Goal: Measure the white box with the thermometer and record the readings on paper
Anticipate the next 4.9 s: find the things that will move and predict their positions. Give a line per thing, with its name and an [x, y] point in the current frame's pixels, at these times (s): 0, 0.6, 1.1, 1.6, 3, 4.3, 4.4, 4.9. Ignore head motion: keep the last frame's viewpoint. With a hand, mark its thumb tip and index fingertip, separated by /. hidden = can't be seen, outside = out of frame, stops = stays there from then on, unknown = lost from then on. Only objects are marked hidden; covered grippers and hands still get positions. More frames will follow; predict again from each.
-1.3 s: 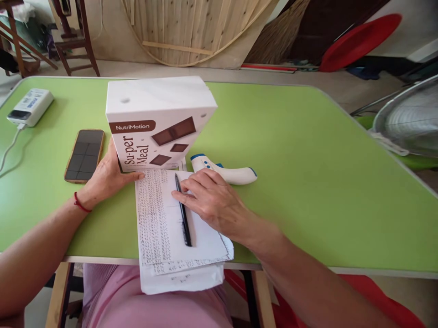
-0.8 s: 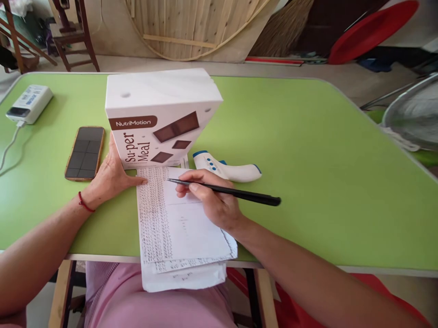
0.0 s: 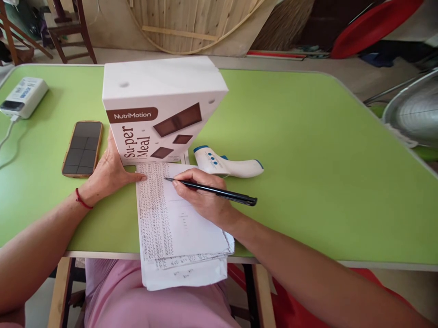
black pen: [211, 190] [213, 191] [213, 190] [216, 189] [218, 190] [216, 189] [220, 193] [200, 190]
left hand: [144, 178]/[129, 125] [145, 179]/[132, 128] [144, 179]/[131, 126] [144, 178]/[132, 127] [144, 178]/[132, 124] [143, 178]/[132, 125] [143, 178]/[132, 126] [146, 157]/[129, 120]
right hand: [175, 181]/[175, 187] [176, 183]/[175, 187] [177, 181]/[177, 186] [178, 181]/[179, 186] [180, 182]/[182, 187] [180, 181]/[181, 187] [181, 180]/[182, 186] [198, 169]/[183, 163]

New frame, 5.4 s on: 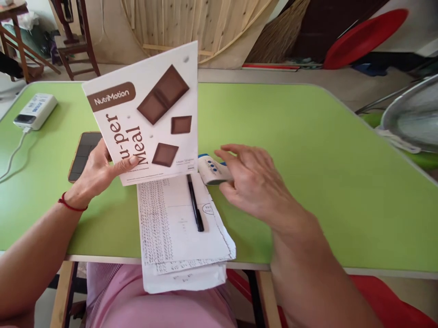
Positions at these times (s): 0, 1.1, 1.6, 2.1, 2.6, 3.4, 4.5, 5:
white NutriMotion box: [149, 117] [159, 140] [159, 140] [164, 143] [166, 143] [165, 142] [165, 144] [157, 125]
white and blue infrared thermometer: [215, 170] [190, 198] [183, 202] [184, 205] [182, 205] [183, 203] hidden [223, 171]
left hand: [140, 160]/[132, 144] [150, 176]/[142, 156] [148, 180]/[142, 155] [150, 183]/[146, 162] [151, 183]/[145, 157] [151, 181]/[148, 162] [150, 182]/[147, 165] [144, 168]/[133, 144]
right hand: [225, 176]/[208, 157] [174, 217]/[179, 210] [166, 220]/[173, 213] [166, 224]/[174, 216] [164, 225]/[177, 221] [165, 224]/[176, 219] unknown

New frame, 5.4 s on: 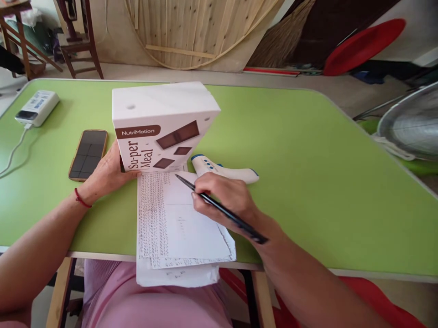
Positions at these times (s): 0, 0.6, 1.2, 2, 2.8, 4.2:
black pen: [220, 208] [211, 197] [207, 197] [209, 197] [210, 197] [213, 196]
left hand: [143, 174]/[140, 153] [143, 172]/[139, 153] [140, 171]/[138, 155] [143, 185]/[125, 158] stops
right hand: [196, 191]/[193, 198] [176, 190]/[178, 192] [175, 189]/[177, 193] [176, 190]/[178, 192] [177, 188]/[180, 192] [180, 187]/[182, 193]

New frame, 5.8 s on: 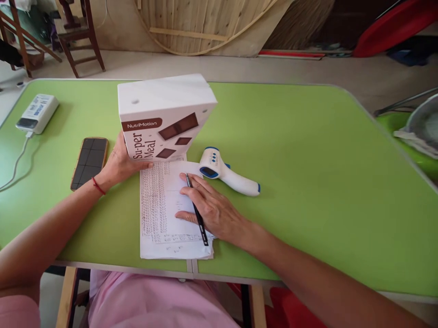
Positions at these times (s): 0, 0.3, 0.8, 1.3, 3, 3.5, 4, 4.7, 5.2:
white NutriMotion box: [164, 119] [160, 90] [171, 114] [172, 114] [175, 114] [175, 115] [169, 81] [170, 96] [173, 91]
black pen: [197, 211] [188, 182] [188, 182] [188, 182] [188, 182] [188, 182] [188, 182] [222, 164] [215, 161]
white and blue infrared thermometer: [227, 173] [227, 173] [227, 173] [294, 168] [191, 183] [229, 155] [225, 144] stops
left hand: [152, 166]/[142, 134] [154, 130]/[139, 119] [162, 143]/[153, 133] [162, 149]/[156, 130] [160, 155]/[155, 136] [157, 154]/[157, 137] [153, 139]/[143, 129] [146, 149]/[143, 126] [151, 163]/[143, 129]
right hand: [177, 211]/[180, 194] [206, 181]/[187, 175] [224, 172]/[214, 167] [236, 161]/[240, 157] [169, 189]/[166, 187] [241, 163]/[221, 149] [205, 163]/[194, 160] [184, 169]/[186, 169] [183, 161]/[184, 164]

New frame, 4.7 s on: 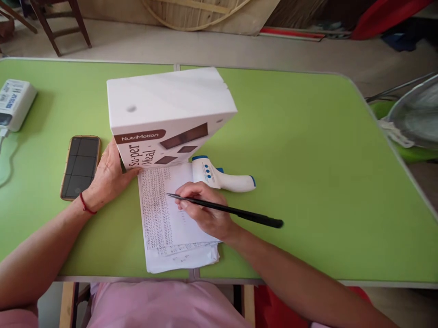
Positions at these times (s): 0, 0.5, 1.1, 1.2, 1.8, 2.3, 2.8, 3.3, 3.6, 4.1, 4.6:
white NutriMotion box: [166, 119] [170, 115] [170, 115] [170, 115] [170, 115] [170, 115] [170, 115] [170, 115] [170, 115] [170, 115] [163, 110]
black pen: [225, 209] [216, 196] [210, 197] [211, 197] [211, 197] [212, 198] [215, 197] [217, 197] [214, 197] [218, 210] [171, 226]
left hand: [139, 169]/[134, 142] [145, 180]/[135, 144] [144, 180]/[132, 144] [144, 180]/[132, 144] [144, 180]/[132, 144] [143, 180]/[132, 144] [143, 179]/[131, 144] [144, 179]/[131, 144] [143, 179]/[131, 143] [144, 178]/[131, 143] [145, 159]/[125, 131]
right hand: [182, 200]/[184, 202] [180, 187]/[180, 189] [177, 186]/[177, 189] [178, 186]/[177, 189] [178, 186]/[178, 190] [180, 185]/[179, 189] [182, 185]/[183, 190] [184, 185]/[185, 190] [181, 185]/[182, 189] [183, 192]/[179, 194] [214, 185]/[200, 168]

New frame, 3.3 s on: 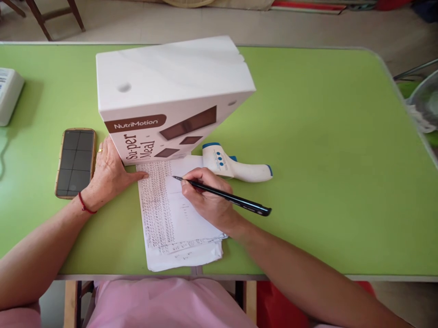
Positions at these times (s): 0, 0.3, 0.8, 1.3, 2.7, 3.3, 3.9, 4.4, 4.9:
white NutriMotion box: [168, 101] [168, 101] [168, 101] [160, 96] [176, 141] [176, 141] [175, 142] [173, 143] [147, 103]
black pen: [222, 194] [219, 193] [224, 209] [171, 226] stops
white and blue infrared thermometer: [233, 165] [233, 165] [233, 165] [233, 165] [203, 226] [204, 224] [202, 224] [220, 208] [212, 161]
left hand: [142, 174]/[127, 137] [141, 175]/[127, 136] [142, 173]/[127, 136] [142, 154]/[119, 123] [157, 184]/[147, 157] [159, 183]/[145, 156] [158, 183]/[146, 154] [157, 181]/[145, 155] [138, 156]/[119, 126]
right hand: [185, 180]/[186, 186] [182, 180]/[183, 184] [184, 187]/[180, 191] [218, 179]/[202, 161] [192, 240]/[173, 218] [190, 239]/[178, 234] [188, 240]/[180, 236] [203, 234]/[201, 213] [223, 171]/[208, 150]

